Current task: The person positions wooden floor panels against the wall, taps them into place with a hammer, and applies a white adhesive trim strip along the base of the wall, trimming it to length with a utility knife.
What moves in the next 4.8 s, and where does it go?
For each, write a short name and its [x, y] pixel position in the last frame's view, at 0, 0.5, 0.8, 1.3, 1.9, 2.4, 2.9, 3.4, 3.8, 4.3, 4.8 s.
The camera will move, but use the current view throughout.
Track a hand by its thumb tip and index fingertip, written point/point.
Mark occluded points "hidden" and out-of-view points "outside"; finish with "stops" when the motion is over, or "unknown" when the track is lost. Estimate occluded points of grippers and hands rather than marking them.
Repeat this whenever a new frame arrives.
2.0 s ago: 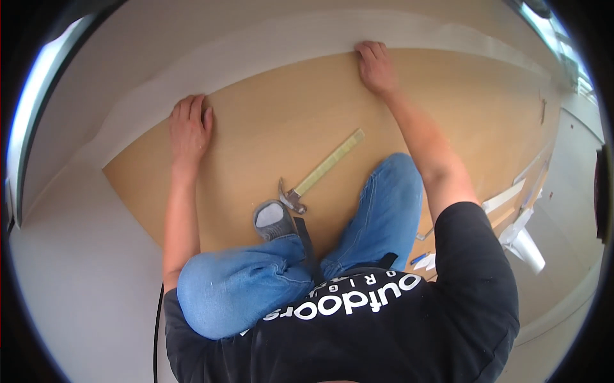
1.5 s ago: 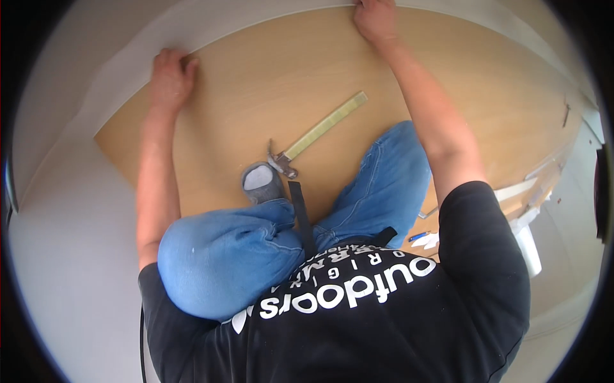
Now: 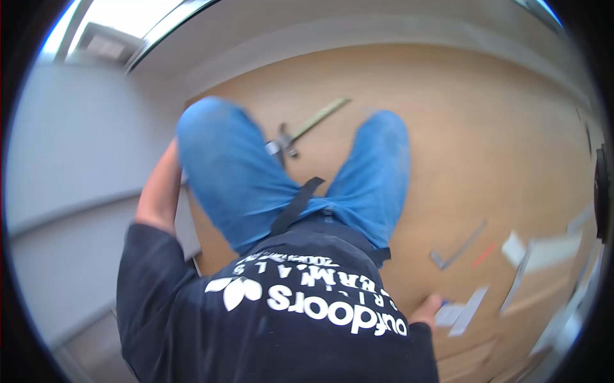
blue utility knife: [443, 303] [492, 255] [393, 69] [201, 93] [191, 95] [192, 95] [195, 94] [198, 92] [230, 77] [276, 60] [288, 108]
left hand: [220, 124]/[222, 124] [228, 156]/[225, 152] [218, 124]/[212, 123] [199, 101]/[188, 100] [196, 101]/[189, 100] [196, 101]/[183, 95] [196, 101]/[185, 96] [196, 100]/[187, 98] [194, 101]/[188, 101] [194, 101]/[187, 101] [194, 101]/[191, 97]
right hand: [437, 294]/[439, 294] [484, 236]/[488, 237] [404, 84]/[405, 70] [215, 93]/[221, 89] [205, 94]/[201, 88] [205, 94]/[200, 90] [205, 94]/[200, 90] [207, 92]/[204, 88] [239, 76]/[235, 72] [283, 61]/[278, 56] [219, 91]/[213, 85]

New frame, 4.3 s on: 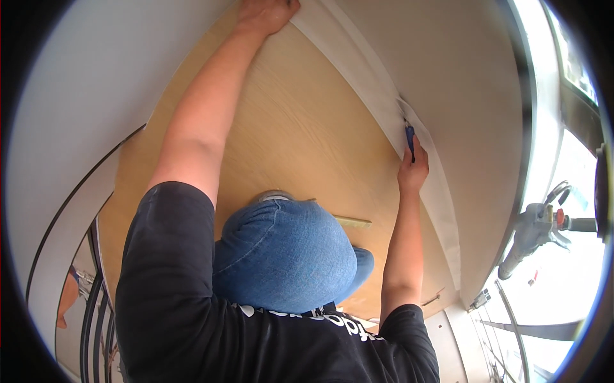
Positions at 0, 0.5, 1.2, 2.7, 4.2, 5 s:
blue utility knife: [409, 131] [352, 185] stops
long narrow white foam strip: [391, 81] [391, 81] [388, 101] [383, 131] [380, 135] [368, 128]
left hand: outside [294, 1]/outside outside outside outside outside
right hand: [408, 149]/[415, 136] [345, 83]/[353, 62] [386, 125]/[399, 113] [397, 146]/[387, 149] [396, 148]/[386, 151] [389, 144]/[380, 144]

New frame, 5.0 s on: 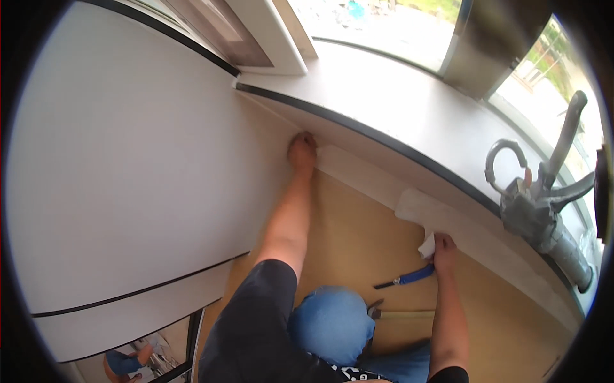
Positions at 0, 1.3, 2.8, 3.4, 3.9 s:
long narrow white foam strip: [428, 230] [434, 234] [477, 266] [499, 285] [521, 295]
left hand: [307, 137]/[308, 139] [331, 150]/[315, 133] [432, 233]/[439, 222] [464, 269]/[478, 258] [476, 276]/[491, 261]
right hand: [438, 235]/[433, 238] [445, 235]/[439, 240] [449, 222]/[455, 221] [518, 267]/[520, 267] [548, 305]/[548, 307]

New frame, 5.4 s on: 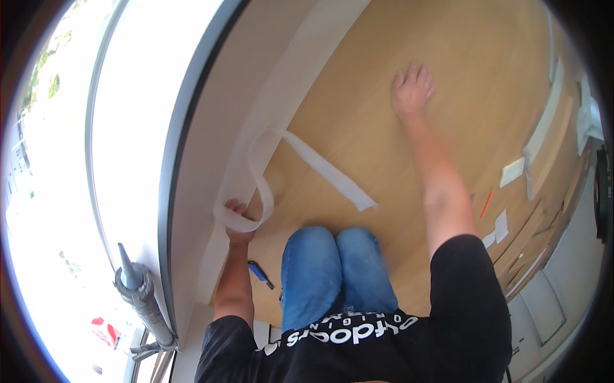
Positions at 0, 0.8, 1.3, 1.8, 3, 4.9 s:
blue utility knife: [260, 274] [260, 274] [260, 274] [260, 274] [279, 266] [232, 178]
long narrow white foam strip: [273, 139] [273, 139] [273, 139] [273, 139] [273, 139] [281, 171]
left hand: [252, 214]/[245, 206] [343, 64]/[333, 38] [326, 64]/[321, 40] [328, 88]/[316, 67] [277, 274]/[264, 278] [219, 214]/[216, 216]
right hand: [398, 74]/[414, 63] [390, 87]/[407, 71] [389, 89]/[405, 74] [392, 61]/[409, 52] [267, 241]/[275, 245] [248, 162]/[240, 157]

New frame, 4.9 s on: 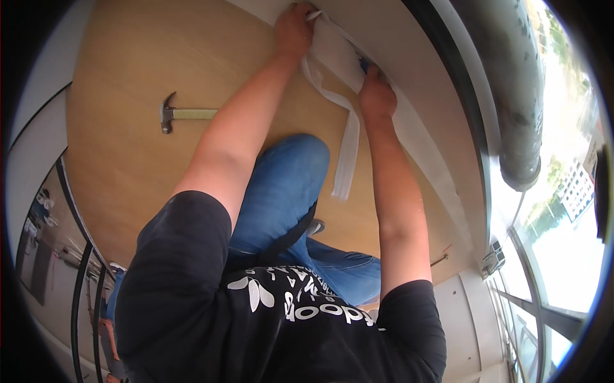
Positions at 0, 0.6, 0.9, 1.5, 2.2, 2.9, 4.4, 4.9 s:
blue utility knife: [364, 63] [387, 102] [388, 92] [415, 128] [421, 136] [438, 176] [382, 202] [382, 202]
long narrow white foam strip: [317, 81] [305, 81] [287, 70] [281, 60] [300, 71] [310, 74] [374, 139] [426, 178]
left hand: [315, 18]/[311, 10] [320, 20]/[318, 8] [361, 73]/[354, 67] [357, 52]/[348, 57] [403, 110]/[395, 108] [402, 103]/[392, 107] [369, 133]/[381, 122] [335, 203]/[343, 188]
right hand: [366, 80]/[371, 72] [388, 113]/[395, 102] [392, 104]/[394, 96] [416, 141]/[419, 134] [418, 148]/[422, 140] [437, 188]/[442, 180] [417, 199]/[421, 194] [460, 233]/[467, 231]

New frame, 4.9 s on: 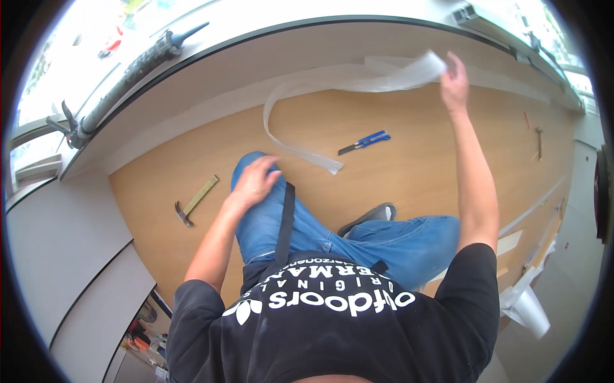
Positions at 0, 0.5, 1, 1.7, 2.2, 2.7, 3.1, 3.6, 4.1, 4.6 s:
blue utility knife: [366, 142] [372, 147] [488, 119] [475, 130] [479, 131] [471, 102] [426, 74] [396, 65] [401, 62] [444, 66]
long narrow white foam strip: [312, 84] [314, 110] stops
left hand: [281, 173]/[280, 159] [232, 212]/[220, 192] [376, 76]/[370, 56] [444, 93]/[445, 81] [437, 89]/[438, 79] [387, 80]/[387, 69] [360, 80]/[360, 70] [351, 71]/[351, 65] [355, 69]/[350, 66] [352, 70]/[345, 67]
right hand: [449, 71]/[455, 61] [370, 142]/[368, 138] [465, 124]/[464, 120] [469, 142]/[469, 138] [474, 143]/[475, 140] [464, 108]/[462, 103] [421, 81]/[415, 72] [396, 73]/[389, 66] [403, 70]/[393, 63] [449, 75]/[440, 66]

